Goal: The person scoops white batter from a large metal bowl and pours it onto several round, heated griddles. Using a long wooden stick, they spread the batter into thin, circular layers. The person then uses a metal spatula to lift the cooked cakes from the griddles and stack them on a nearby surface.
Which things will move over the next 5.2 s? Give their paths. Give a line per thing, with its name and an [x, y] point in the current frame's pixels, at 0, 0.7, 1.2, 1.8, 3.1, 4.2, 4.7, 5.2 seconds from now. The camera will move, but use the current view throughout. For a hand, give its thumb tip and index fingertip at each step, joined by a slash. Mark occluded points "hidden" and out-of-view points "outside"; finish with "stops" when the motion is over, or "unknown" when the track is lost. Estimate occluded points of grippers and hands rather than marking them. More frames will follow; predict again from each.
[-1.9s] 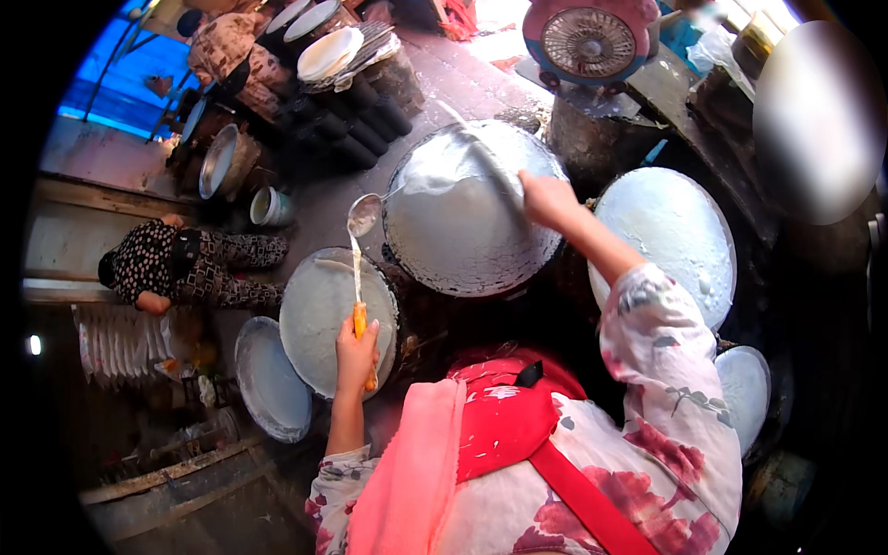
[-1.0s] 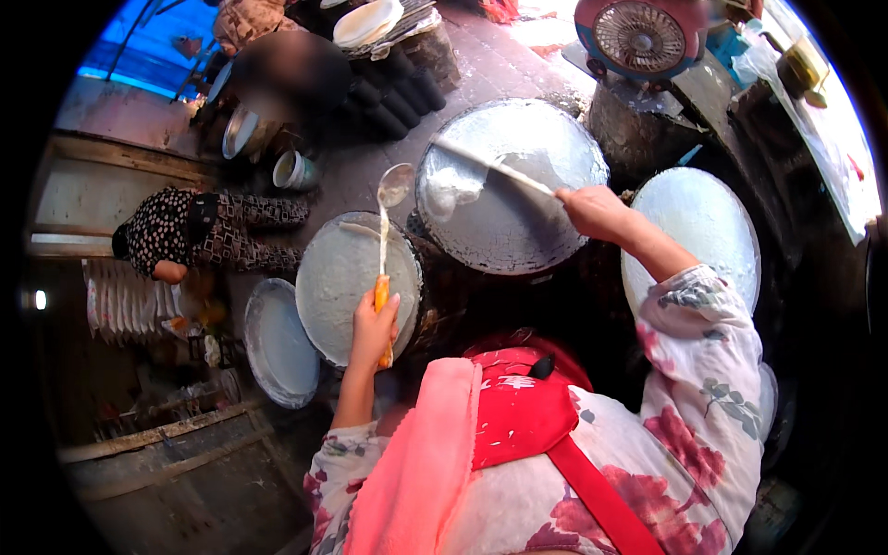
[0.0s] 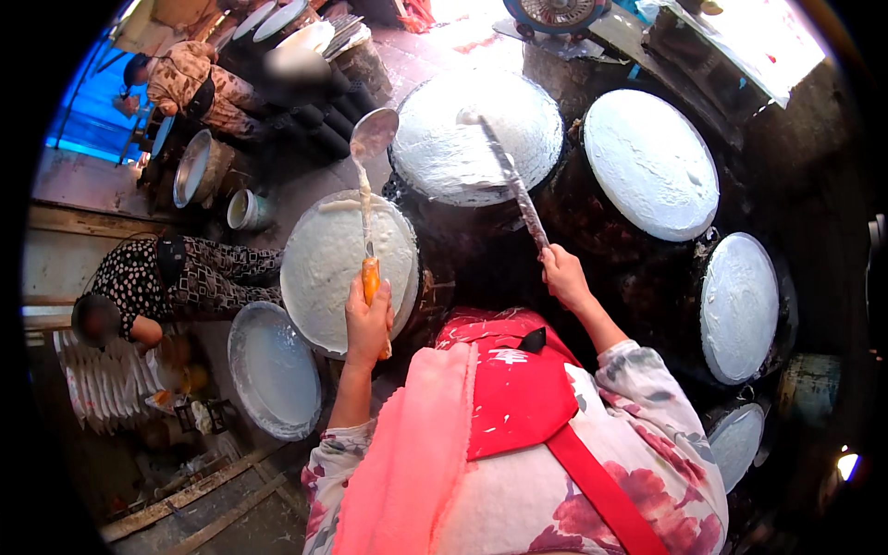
metal ladle with orange handle: [368, 230] [397, 215] [409, 211] [404, 224] [408, 200] [348, 198] [280, 328] [270, 419]
long flat batter-coated spatula: [515, 187] [547, 165] [543, 106] [498, 139] [538, 155] [503, 98] [438, 163] [334, 286]
left hand: [385, 282]/[380, 267] [398, 256]/[406, 248] [410, 246]/[418, 243] [406, 259]/[416, 254] [417, 226]/[419, 229] [343, 246]/[367, 216] [286, 362]/[297, 335] [278, 435]/[280, 419]
right hand: [544, 249]/[542, 260] [575, 228]/[573, 240] [564, 145]/[566, 157] [532, 197]/[532, 199] [562, 216]/[568, 220] [531, 140]/[534, 143] [508, 187]/[510, 187] [415, 290]/[420, 280]

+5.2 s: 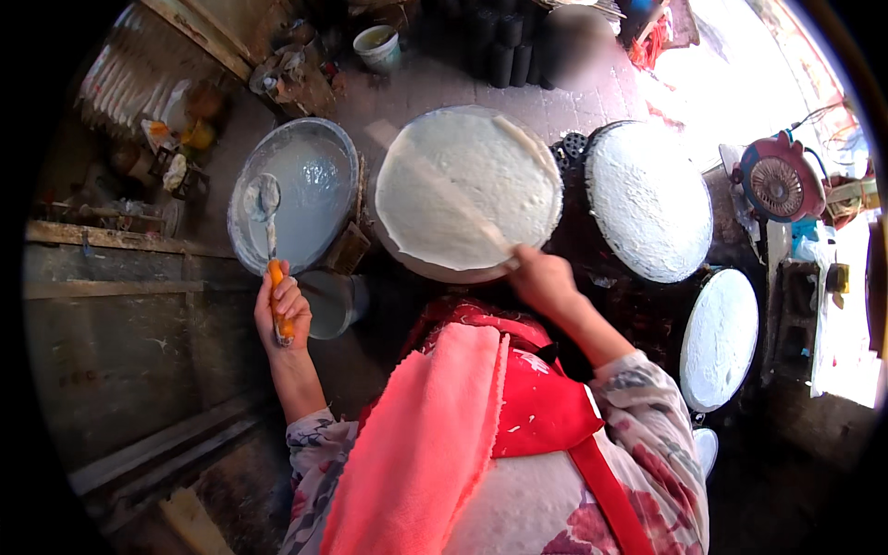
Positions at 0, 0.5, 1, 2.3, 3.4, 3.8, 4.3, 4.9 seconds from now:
metal ladle with orange handle: [272, 253] [232, 234] [452, 190] [528, 442] [310, 246] [255, 223] [215, 225] [319, 178]
long flat batter-coated spatula: [447, 191] [415, 132] [587, 399] outside [386, 284] [311, 201] [281, 207] [465, 201]
thin round cooked pancake: [468, 189] [470, 179] [515, 417] outside hidden hidden hidden hidden
left hand: [265, 274]/[284, 262] [228, 252]/[242, 243] [413, 201]/[441, 217] [490, 434]/[498, 441] [306, 259]/[308, 271] [244, 243]/[254, 247] [211, 236]/[220, 237] [293, 199]/[323, 208]
right hand: [512, 266]/[521, 261] [467, 227]/[478, 228] [522, 466]/[524, 466] outside/[436, 552] [398, 353]/[406, 362] [332, 259]/[333, 280] [321, 253]/[337, 264] [451, 275]/[447, 282]

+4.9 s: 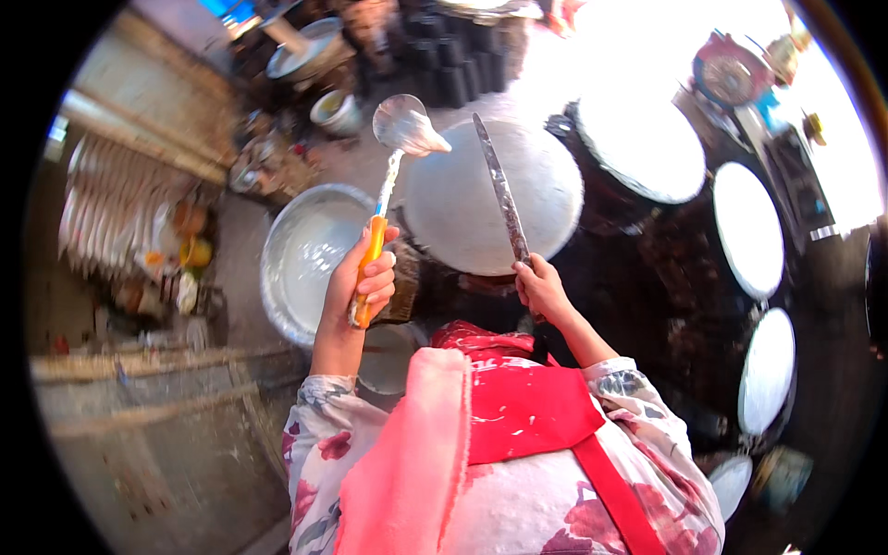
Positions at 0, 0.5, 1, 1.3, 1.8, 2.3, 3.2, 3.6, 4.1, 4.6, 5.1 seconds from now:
metal ladle with orange handle: [382, 205] [513, 194] [455, 176] [430, 184] [388, 229] [383, 247] [406, 282] [371, 268] [366, 286] [382, 280] [408, 269]
long flat batter-coated spatula: [502, 194] [561, 217] [516, 179] [510, 172] [503, 160] [498, 152] [513, 250] [533, 253] [492, 268] [502, 268] [551, 229]
left hand: [362, 232]/[394, 232] [508, 238]/[498, 213] [455, 219]/[442, 193] [434, 231]/[419, 207] [399, 266]/[388, 250] [398, 284]/[390, 279] [417, 339]/[398, 313] [390, 332]/[381, 313] [376, 330]/[377, 316] [386, 321]/[391, 312] [403, 304]/[412, 296]
right hand: [517, 263]/[516, 271] [552, 284]/[555, 288] [529, 245]/[532, 246] [526, 239]/[529, 242] [549, 220]/[550, 219] [549, 205]/[548, 202] [600, 278]/[603, 275] [558, 330]/[561, 326] [502, 331]/[504, 334] [535, 330]/[538, 336] [574, 290]/[576, 297]

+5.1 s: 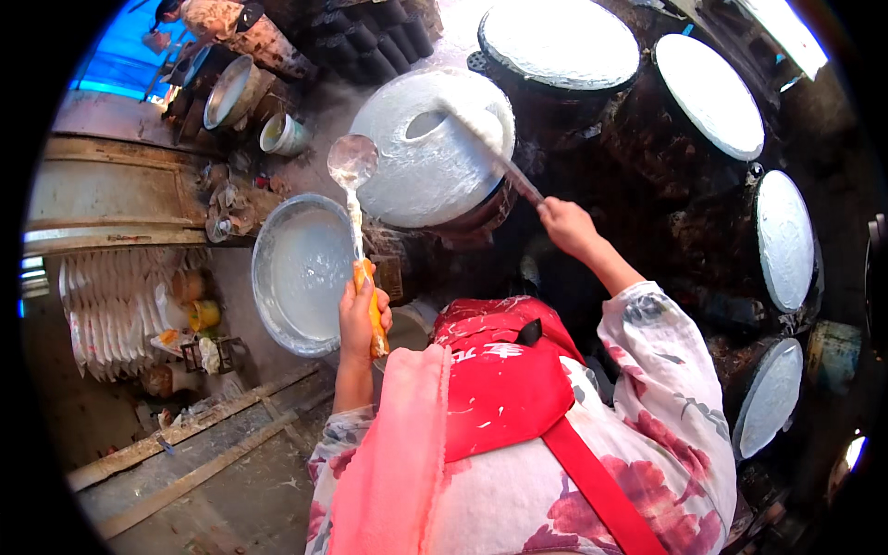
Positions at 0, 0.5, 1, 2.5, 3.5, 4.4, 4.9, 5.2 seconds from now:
metal ladle with orange handle: [358, 243] [363, 239] [369, 234] [377, 225] [311, 288] [537, 221] [699, 218] [738, 247]
long flat batter-coated spatula: [494, 155] [468, 85] [484, 126] [464, 138] [392, 228] [727, 235] [808, 309] [827, 430]
thin round cooked pancake: [769, 397] [769, 397] [769, 397] [769, 397] [769, 397] [769, 397] [769, 405] [778, 420]
left hand: [363, 278]/[373, 268] [370, 278]/[379, 269] [375, 270]/[386, 263] [387, 248]/[393, 251] [307, 317]/[325, 301] [495, 232]/[527, 249] [676, 220]/[685, 237] [724, 239]/[721, 253]
right hand: [541, 207]/[547, 215] [517, 114]/[525, 121] [536, 180]/[539, 183] [499, 195]/[507, 200] [467, 249]/[473, 249] [701, 313]/[703, 316] [781, 347]/[780, 350] [799, 427]/[795, 429]

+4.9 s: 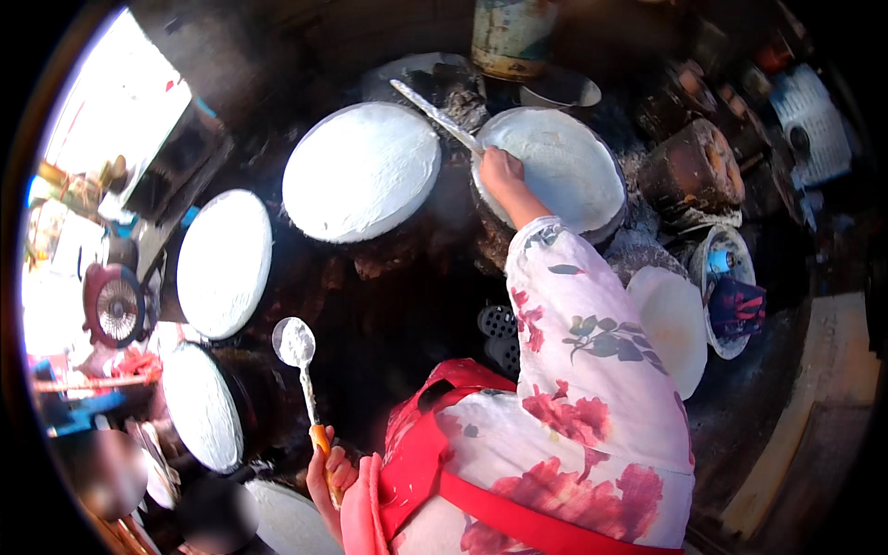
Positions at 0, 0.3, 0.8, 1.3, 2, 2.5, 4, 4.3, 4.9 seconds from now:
metal ladle with orange handle: [311, 409] [331, 356] [404, 318] [376, 321] outside outside outside outside [374, 475]
long flat batter-coated spatula: [440, 118] [594, 69] [749, 402] [705, 292] [338, 439] [362, 492] [367, 538] [355, 515] [525, 318]
thin round cooked pancake: [558, 168] [573, 168] [672, 321] [657, 340] stops
left hand: [314, 449]/[328, 431] [320, 400]/[337, 388] [368, 339]/[388, 337] [353, 354]/[372, 350] outside outside outside outside [372, 505]/[392, 483]
right hand: [485, 160]/[490, 158] [585, 130]/[589, 133] [706, 388]/[706, 390] [658, 338]/[654, 344] [374, 394]/[376, 387] [399, 466]/[398, 463] [406, 510]/[408, 501] [411, 498]/[417, 489] [529, 383]/[526, 386]

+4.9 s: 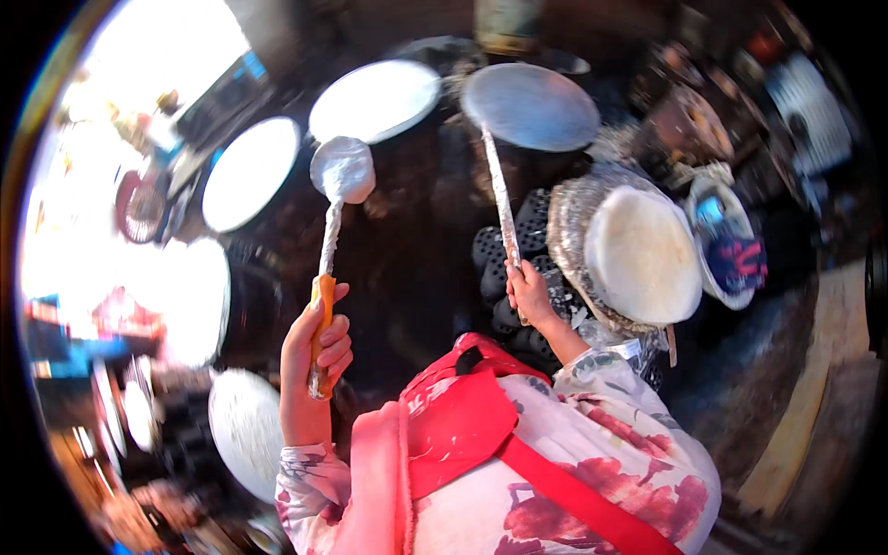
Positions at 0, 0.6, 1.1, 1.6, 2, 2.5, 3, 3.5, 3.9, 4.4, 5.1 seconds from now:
metal ladle with orange handle: [326, 264] [553, 105] [528, 94] [496, 73] [478, 71] [455, 75] [426, 75] [427, 72] [420, 75] [435, 117] [426, 84]
long flat batter-coated spatula: [501, 198] [583, 151] [568, 129] [573, 130] [551, 107] [533, 93] [569, 94] [549, 89] [546, 84] [540, 158] [545, 148]
left hand: [314, 301]/[344, 289] [548, 119]/[544, 124] [510, 115]/[512, 98] [477, 94]/[481, 78] [459, 89]/[463, 79] [438, 93]/[437, 86] [411, 95]/[411, 92] [414, 88]/[414, 90] [409, 91]/[408, 94] [405, 149]/[407, 130] [408, 110]/[414, 104]
right hand: [508, 267]/[507, 275] [558, 193]/[557, 195] [542, 164]/[545, 173] [544, 166]/[547, 171] [533, 150]/[536, 153] [533, 138]/[535, 141] [572, 137]/[572, 140] [564, 129]/[562, 131] [570, 127]/[569, 130] [579, 206]/[583, 210] [526, 189]/[526, 199]

